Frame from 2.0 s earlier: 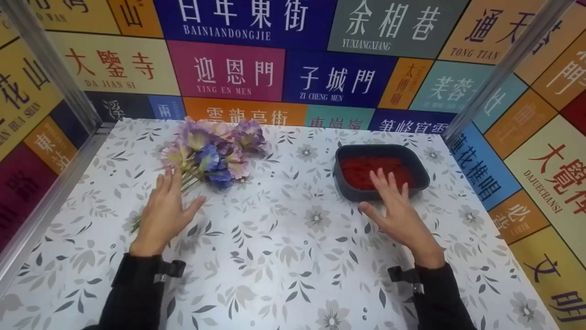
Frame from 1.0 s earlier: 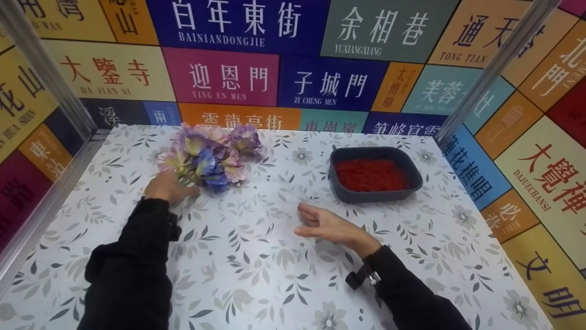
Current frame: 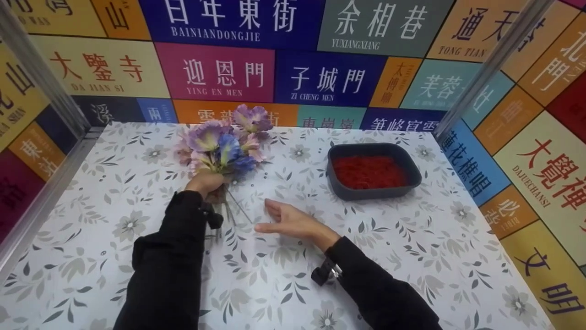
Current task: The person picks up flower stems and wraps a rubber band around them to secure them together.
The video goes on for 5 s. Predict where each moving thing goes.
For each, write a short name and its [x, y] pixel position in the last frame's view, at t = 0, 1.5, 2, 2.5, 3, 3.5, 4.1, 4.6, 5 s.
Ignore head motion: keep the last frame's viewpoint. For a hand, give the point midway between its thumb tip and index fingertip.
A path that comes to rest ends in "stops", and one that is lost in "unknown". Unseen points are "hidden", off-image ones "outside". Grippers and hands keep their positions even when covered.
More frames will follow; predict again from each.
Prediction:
bunch of pink and blue flowers: [220, 156] [209, 136] [195, 157] [196, 174] [196, 177] [198, 177] stops
left hand: [234, 180] [253, 157] [250, 164] [246, 173] [244, 177] stops
right hand: [267, 208] [257, 211] [277, 201] [286, 204] [284, 211] [281, 216] stops

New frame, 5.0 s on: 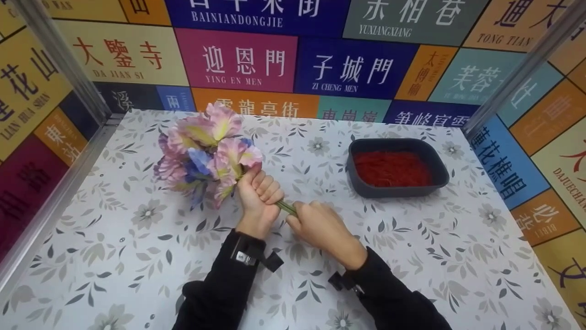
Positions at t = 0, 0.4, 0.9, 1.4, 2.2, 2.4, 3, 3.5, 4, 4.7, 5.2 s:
red rubber band: hidden hidden hidden hidden hidden hidden [378, 155] [333, 188] [322, 213] [305, 212] [302, 200]
right hand: [301, 215] [311, 218] [371, 167] [373, 170] [377, 161] [381, 160] [387, 150] [348, 184] [334, 205] [317, 207] [316, 198]

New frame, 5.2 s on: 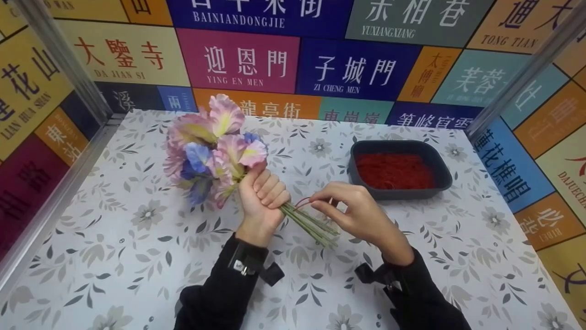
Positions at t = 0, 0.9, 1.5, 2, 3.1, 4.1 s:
bunch of pink and blue flowers: [228, 161] [225, 161] [201, 171] [196, 167] [245, 160] [219, 167]
red rubber band: [303, 203] [286, 216] [276, 216] [279, 218] [311, 208] [294, 213]
left hand: [265, 172] [259, 170] [242, 170] [242, 170] [284, 180] [261, 175]
right hand: [318, 200] [287, 224] [281, 232] [285, 232] [322, 186] [294, 213]

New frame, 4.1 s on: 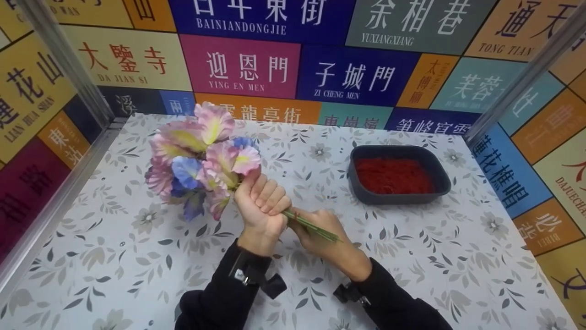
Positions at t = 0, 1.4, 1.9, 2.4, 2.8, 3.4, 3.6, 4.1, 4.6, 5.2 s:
bunch of pink and blue flowers: [221, 171] [191, 176] [192, 174] [196, 173] [197, 175] [195, 176] [195, 176] [193, 176] [190, 174] [200, 165]
red rubber band: [295, 217] [276, 213] [282, 211] [289, 208] [297, 206] [298, 203] [299, 202] [298, 202] [298, 201] [298, 212]
left hand: [262, 179] [236, 174] [238, 174] [243, 175] [244, 175] [244, 174] [242, 174] [241, 174] [239, 173] [244, 169]
right hand: [295, 217] [285, 231] [300, 220] [318, 217] [335, 214] [340, 207] [343, 206] [344, 202] [342, 198] [329, 210]

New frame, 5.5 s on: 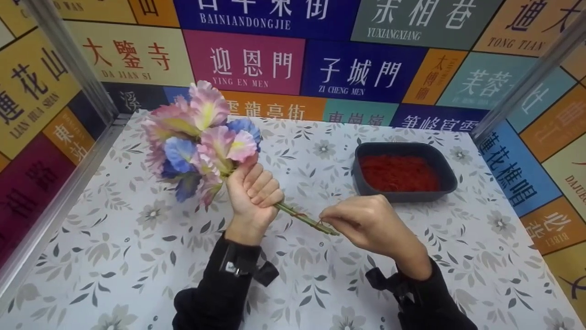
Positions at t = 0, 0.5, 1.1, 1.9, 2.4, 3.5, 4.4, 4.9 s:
bunch of pink and blue flowers: [217, 155] [239, 157] [215, 164] [218, 162] [222, 161] [279, 103] [281, 107] [292, 109]
red rubber band: [305, 218] [314, 228] [306, 216] hidden hidden hidden hidden hidden
left hand: [257, 167] [273, 173] [259, 172] [262, 172] [265, 172] [308, 153] stops
right hand: [329, 215] [321, 215] [321, 198] [307, 221] [309, 222] [334, 191] [324, 198] [316, 204]

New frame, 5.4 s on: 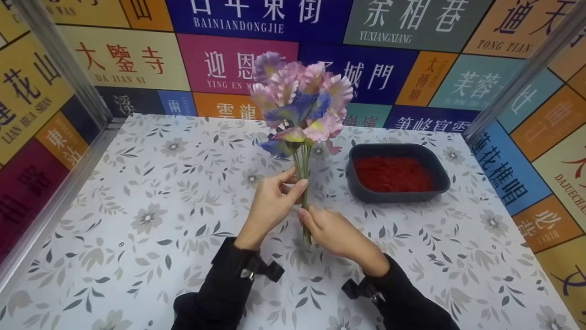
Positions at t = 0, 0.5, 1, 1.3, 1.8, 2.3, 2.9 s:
bunch of pink and blue flowers: [301, 133] [298, 151] [299, 165] [301, 168] stops
left hand: [308, 169] [305, 180] [305, 189] [310, 198] [309, 202] stops
right hand: [308, 214] [306, 220] [306, 229] [307, 234] stops

